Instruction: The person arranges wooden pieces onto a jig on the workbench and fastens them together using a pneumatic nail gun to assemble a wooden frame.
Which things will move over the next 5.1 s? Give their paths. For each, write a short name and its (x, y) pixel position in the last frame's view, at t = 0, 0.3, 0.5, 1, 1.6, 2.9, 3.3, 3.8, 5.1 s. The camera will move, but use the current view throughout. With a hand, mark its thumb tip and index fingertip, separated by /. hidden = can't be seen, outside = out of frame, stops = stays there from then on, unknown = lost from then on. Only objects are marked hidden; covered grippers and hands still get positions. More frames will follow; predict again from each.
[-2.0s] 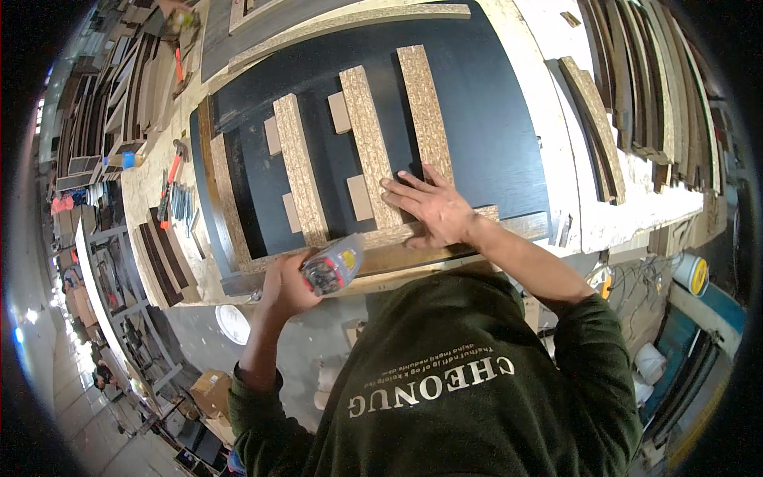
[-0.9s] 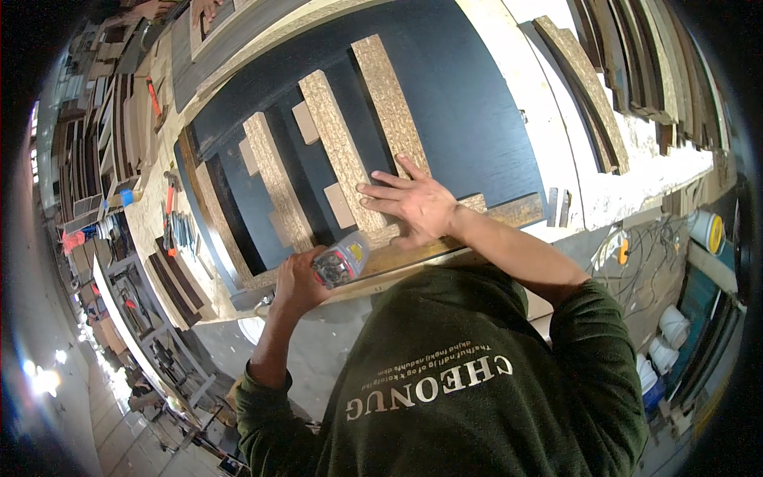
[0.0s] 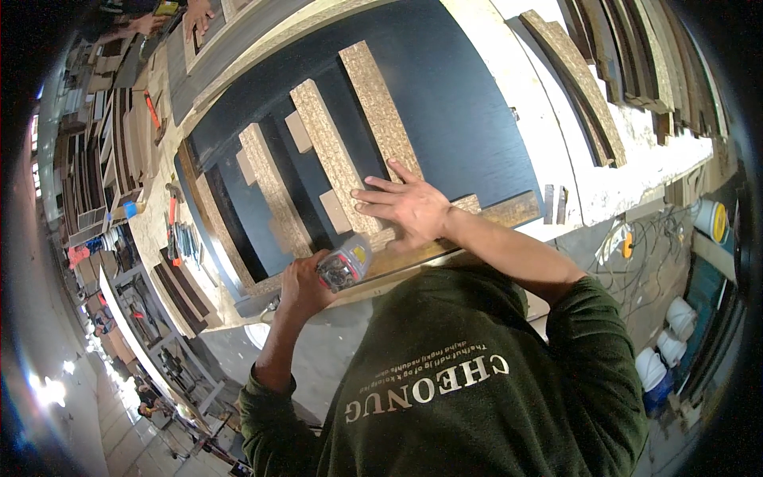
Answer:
gray pneumatic nail gun: (343, 265) (345, 265) (344, 265) (349, 261) (315, 221) (326, 227) stops
short particleboard slat: (380, 111) (380, 111) (380, 111) (380, 111) (380, 111) (414, 115) stops
left hand: (342, 286)/(328, 253) (341, 284)/(330, 255) (341, 285)/(329, 256) (339, 281)/(334, 251) (325, 250)/(302, 224) (441, 136)/(416, 99) (443, 144)/(420, 101) (441, 145)/(418, 102) (399, 168)/(366, 135)

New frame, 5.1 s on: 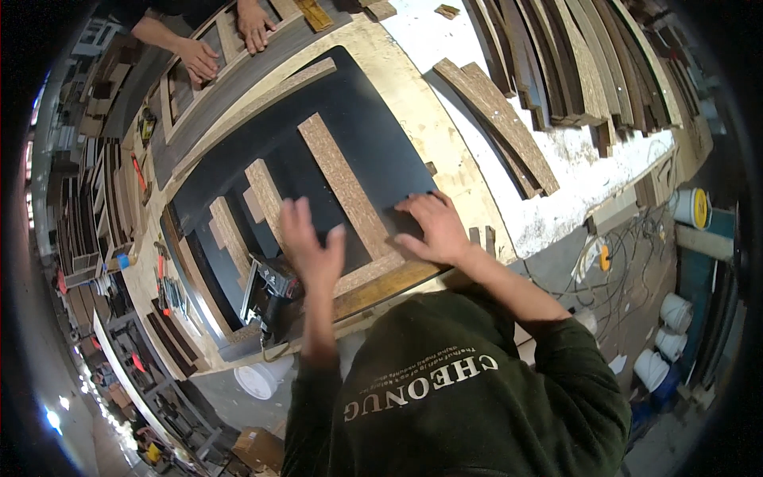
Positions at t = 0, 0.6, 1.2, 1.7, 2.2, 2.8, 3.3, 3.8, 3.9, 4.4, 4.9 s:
gray pneumatic nail gun: (272, 286) (271, 281) (342, 285) (351, 279) (351, 282) (362, 278) (305, 318) (271, 396) (281, 405) (242, 399) (213, 393)
long particleboard strip: (243, 112) (243, 112) (243, 112) (243, 112) (243, 112) (243, 112) (243, 112) (243, 112) (242, 119) (252, 156) (252, 167)
left hand: (331, 233)/(298, 210) (285, 298)/(260, 275) (341, 308)/(333, 296) (351, 302)/(343, 282) (352, 304)/(343, 285) (364, 299)/(355, 279) (316, 326)/(309, 321) (289, 388)/(282, 390) (290, 400)/(288, 394) (254, 401)/(254, 398) (226, 391)/(224, 384)
right hand: (398, 240)/(399, 209) (359, 217)/(325, 172) stops

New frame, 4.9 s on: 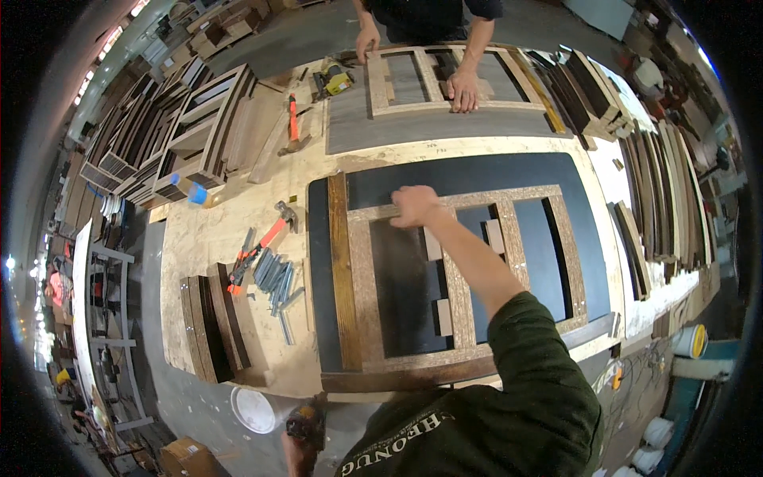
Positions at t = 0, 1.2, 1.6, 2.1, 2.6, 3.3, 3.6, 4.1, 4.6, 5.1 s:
gray pneumatic nail gun: (305, 423) (269, 317) (311, 223) (321, 222) (320, 220) (325, 220) (325, 220) (330, 219) (333, 219) (305, 251)
left hand: (320, 424)/(313, 414) (267, 338)/(250, 303) (310, 239)/(309, 227) (317, 235)/(316, 225) (317, 234)/(316, 225) (321, 235)/(320, 226) (322, 235)/(323, 225) (328, 236)/(329, 223) (329, 232)/(331, 218) (310, 273)/(299, 253)
right hand: (395, 221)/(399, 204) (372, 230)/(371, 204) (374, 233)/(372, 208) (373, 234)/(372, 207) (367, 237)/(370, 207) stops

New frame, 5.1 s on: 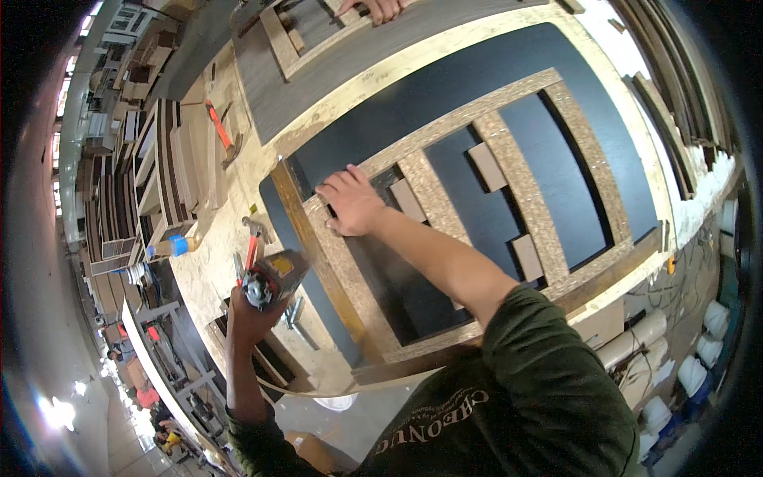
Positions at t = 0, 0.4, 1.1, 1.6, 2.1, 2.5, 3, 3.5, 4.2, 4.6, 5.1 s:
gray pneumatic nail gun: (273, 278) (318, 302) (354, 188) (358, 179) (362, 178) (370, 173) (367, 239) (437, 154) (434, 130) (433, 132) (442, 124)
left hand: (286, 299)/(270, 281) (336, 319)/(317, 299) (366, 207)/(344, 195) (369, 201)/(354, 192) (371, 201)/(357, 194) (381, 194)/(364, 185) (385, 265)/(352, 247) (447, 179)/(428, 162) (449, 150)/(427, 138) (445, 154)/(424, 144) (457, 146)/(436, 132)
right hand: (330, 223)/(319, 186) (418, 147)/(406, 104) (428, 160)/(418, 134) (428, 162)/(418, 132) (427, 162)/(418, 135) (427, 163)/(417, 135) (459, 114)/(441, 85) (510, 109)/(498, 92) (502, 134)/(504, 90) stops

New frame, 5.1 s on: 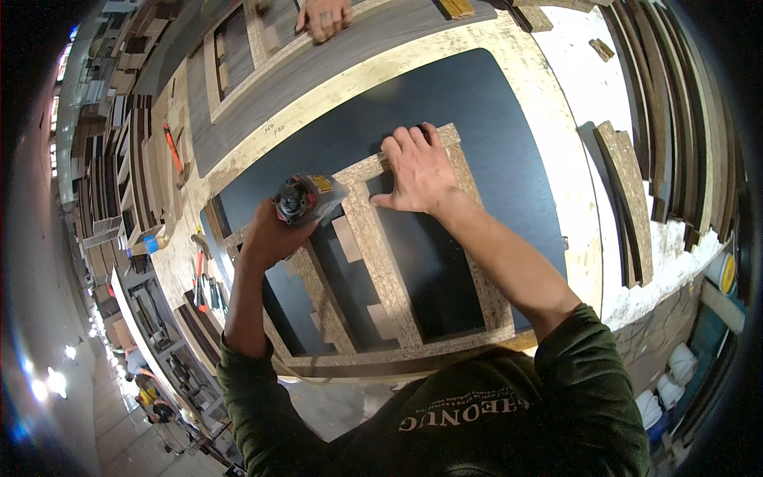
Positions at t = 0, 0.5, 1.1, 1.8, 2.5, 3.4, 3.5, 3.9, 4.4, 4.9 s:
gray pneumatic nail gun: (306, 198) (308, 202) (383, 153) (381, 150) (390, 148) (395, 151) (391, 161) (417, 262) (399, 307) (399, 307)
left hand: (314, 223)/(303, 204) (316, 225)/(304, 207) (375, 183)/(365, 167) (372, 180)/(359, 169) (380, 182)/(370, 168) (384, 185)/(376, 167) (378, 193)/(370, 175) (412, 287)/(404, 253) (350, 278)/(333, 263) (225, 289)/(218, 289)
right hand: (380, 195)/(394, 148) (388, 194)/(394, 142) (455, 164)/(454, 145) (457, 157)/(455, 140) (455, 162)/(451, 146) (452, 158)/(452, 118) (451, 158)/(450, 118) (441, 177)/(457, 133) (447, 177)/(471, 139) (467, 168)/(483, 127)

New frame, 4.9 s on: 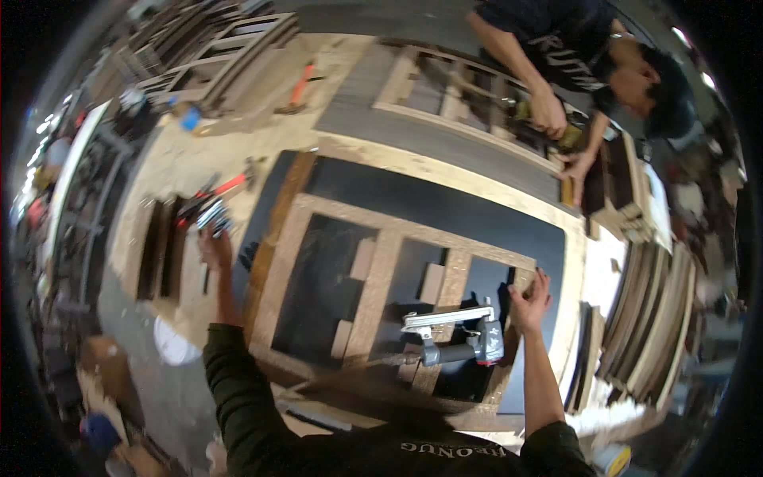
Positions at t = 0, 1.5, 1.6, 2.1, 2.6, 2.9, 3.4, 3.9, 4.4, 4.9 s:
orange-handled claw hammer: (229, 185) (434, 388) (448, 363) (423, 270) (451, 274) (454, 254) (381, 313) (487, 262) (261, 255) (193, 286)
left hand: (209, 236)/(201, 229) (421, 386)/(424, 374) (442, 356)/(445, 346) (433, 266)/(442, 269) (453, 279)/(455, 283) (463, 295)/(467, 293) (367, 375)/(359, 364) (456, 298)/(449, 283) (269, 308)/(258, 298) (195, 309)/(181, 294)
right hand: (502, 287)/(525, 268) (421, 312)/(435, 283) (457, 299)/(480, 272) (493, 287)/(503, 262) (490, 286)/(501, 261) (497, 276)/(517, 249) (501, 273)/(517, 257) (483, 288)/(506, 268) (503, 289)/(519, 273) (501, 287)/(518, 271)

